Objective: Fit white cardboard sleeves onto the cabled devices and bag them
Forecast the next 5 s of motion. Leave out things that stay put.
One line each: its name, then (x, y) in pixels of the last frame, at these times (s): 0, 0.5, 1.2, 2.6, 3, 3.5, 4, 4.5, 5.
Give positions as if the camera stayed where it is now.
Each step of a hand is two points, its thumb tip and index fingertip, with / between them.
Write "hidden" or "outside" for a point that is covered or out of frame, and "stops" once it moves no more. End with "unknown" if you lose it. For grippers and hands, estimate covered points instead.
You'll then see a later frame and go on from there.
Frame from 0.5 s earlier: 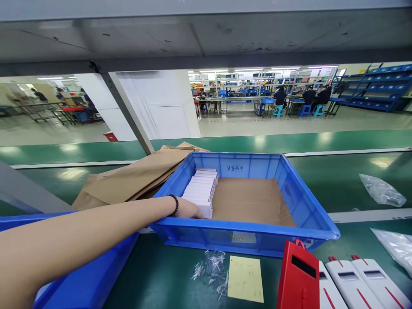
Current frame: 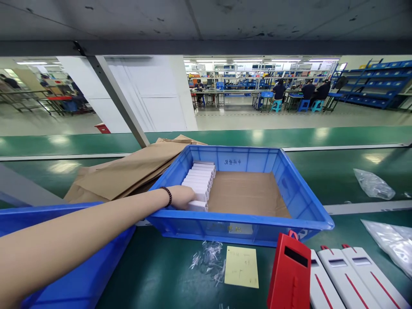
red cabled device: hidden hidden (289, 293) outside outside outside (244, 276) outside outside
white sleeve with window: (196, 205) (198, 233) outside outside outside outside outside outside outside
left hand: (185, 208)/(190, 207) (187, 246)/(192, 215) outside outside outside outside/(201, 293) outside/(196, 307) outside outside/(170, 306)

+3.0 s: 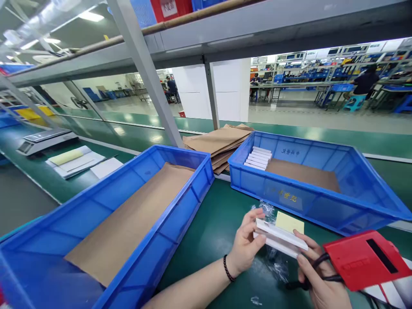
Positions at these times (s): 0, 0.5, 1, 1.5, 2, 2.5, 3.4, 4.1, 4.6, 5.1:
red cabled device: (366, 260) (348, 260) (301, 217) (248, 222) (239, 228) (258, 245) (261, 240) (266, 243) (274, 246) (285, 246)
white sleeve with window: (281, 239) (264, 226) (254, 240) (252, 240) (247, 219) (272, 232) (261, 240) (266, 243) (275, 247) (286, 247)
left hand: (265, 235)/(267, 230) (259, 229)/(264, 218) (253, 234)/(256, 227) (234, 225)/(260, 229) (247, 227)/(245, 215) (260, 249)/(266, 235) (243, 216)/(271, 227) (249, 216)/(275, 226) (282, 254)/(280, 236) (289, 274)/(292, 260)
right hand: (297, 258)/(292, 242) (286, 266)/(285, 242) (292, 254)/(300, 255) (264, 255)/(264, 238) (261, 263)/(259, 245) (279, 221)/(261, 212) (259, 267)/(258, 214) (268, 281)/(260, 217) (275, 235)/(266, 213) (280, 220)/(277, 224)

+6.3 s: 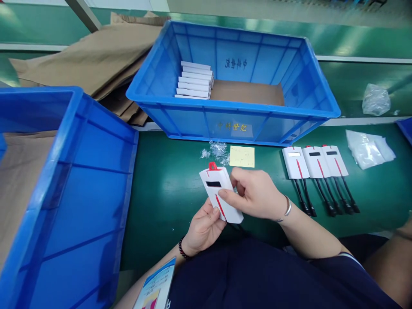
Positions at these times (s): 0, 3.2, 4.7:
red cabled device: (221, 194) (281, 167) (281, 167)
white sleeve with window: (221, 194) (281, 167) (281, 167)
red cabled device: hidden outside (212, 177)
left hand: (221, 206)/(224, 193) outside/(94, 272) (219, 197)/(210, 164)
right hand: (219, 192)/(238, 194) (237, 211)/(232, 202) (213, 206)/(228, 225)

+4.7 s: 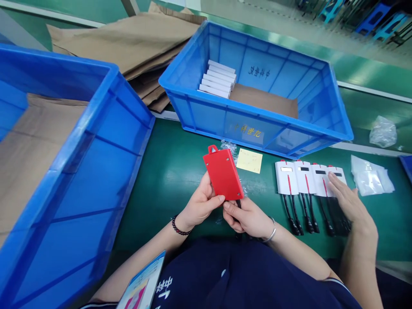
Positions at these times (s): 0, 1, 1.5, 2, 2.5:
red cabled device: (223, 174) (221, 193) (223, 195) stops
left hand: (227, 194)/(221, 162) (210, 186)/(228, 180) (218, 191)/(229, 181) (218, 190)/(231, 187) (218, 190)/(231, 185)
right hand: (220, 202)/(230, 223) (228, 180)/(227, 183) (229, 183)/(232, 188) (232, 183)/(234, 188) (234, 183)/(235, 189)

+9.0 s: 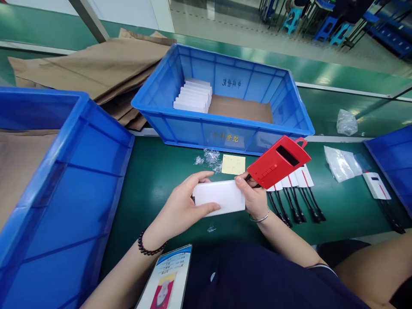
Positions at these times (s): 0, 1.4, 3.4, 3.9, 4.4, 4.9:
red cabled device: (278, 162) (264, 168) hidden (192, 174) (188, 181) (202, 188)
white sleeve with window: (220, 197) (202, 190) hidden (197, 161) (205, 163) (210, 172)
left hand: (216, 199)/(214, 179) (189, 199)/(190, 195) unknown
right hand: (237, 177)/(235, 181) (225, 194)/(224, 188) unknown

